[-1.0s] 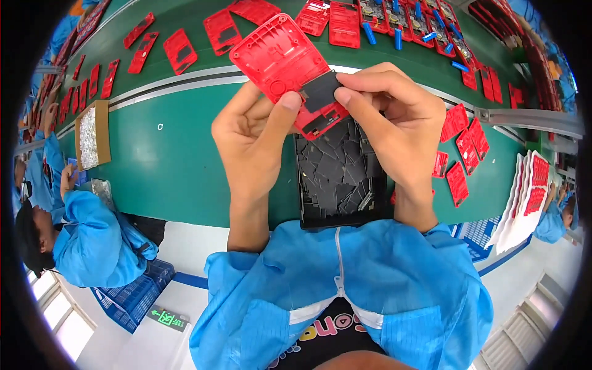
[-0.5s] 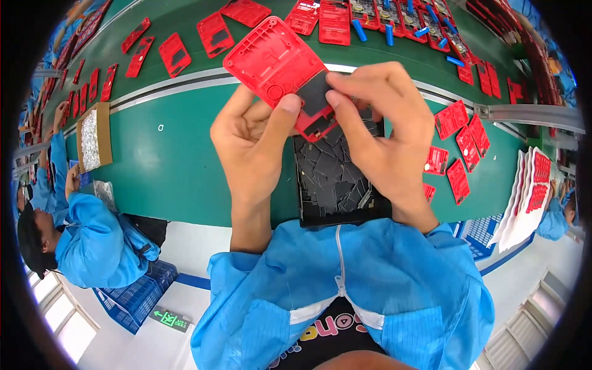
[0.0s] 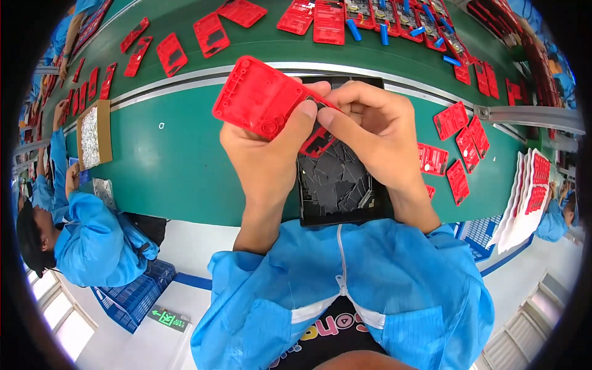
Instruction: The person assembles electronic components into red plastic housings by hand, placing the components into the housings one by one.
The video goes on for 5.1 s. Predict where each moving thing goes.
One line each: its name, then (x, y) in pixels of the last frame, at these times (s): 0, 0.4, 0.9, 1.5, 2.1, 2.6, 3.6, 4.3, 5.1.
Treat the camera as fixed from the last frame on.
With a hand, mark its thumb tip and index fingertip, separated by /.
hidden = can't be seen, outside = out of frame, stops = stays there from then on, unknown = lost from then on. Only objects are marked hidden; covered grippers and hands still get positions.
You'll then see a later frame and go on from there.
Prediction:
red plastic housing: (273, 105) (251, 62) outside outside stops
red plastic housing: (241, 12) (241, 12) (241, 12) (230, 21) (250, 116) (256, 109) (301, 98) (310, 99) (313, 105)
small black rectangular pad: (314, 111) (291, 63) (263, 22) outside stops
left hand: (307, 105)/(294, 80) (255, 90)/(251, 80) (46, 261)/(27, 221) unknown
right hand: (323, 114)/(321, 107) (309, 58)/(310, 62) outside (229, 40)/(235, 9) (302, 102)/(284, 65) (304, 90)/(312, 90) (358, 114)/(366, 91) (354, 121)/(359, 112) (358, 128)/(365, 114)

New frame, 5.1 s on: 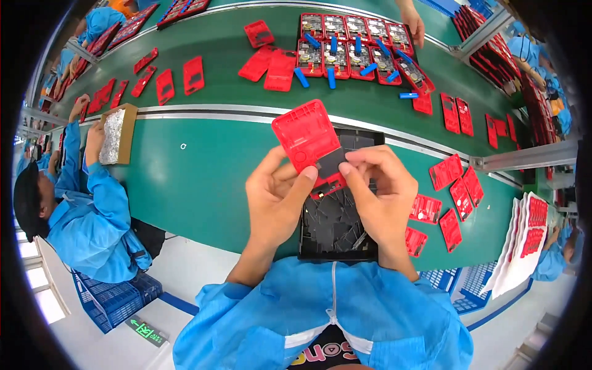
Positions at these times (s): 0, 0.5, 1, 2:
red plastic housing: (311, 148) (305, 143) (312, 136) (327, 152)
small black rectangular pad: (330, 163) (325, 158) (337, 150) (351, 163)
left hand: (312, 171)/(306, 142) (308, 167)/(302, 140) (316, 161)/(312, 137) (331, 175)/(324, 149)
right hand: (344, 169)/(351, 158) (338, 164)/(343, 153) (348, 152)/(349, 143) (358, 166)/(362, 153)

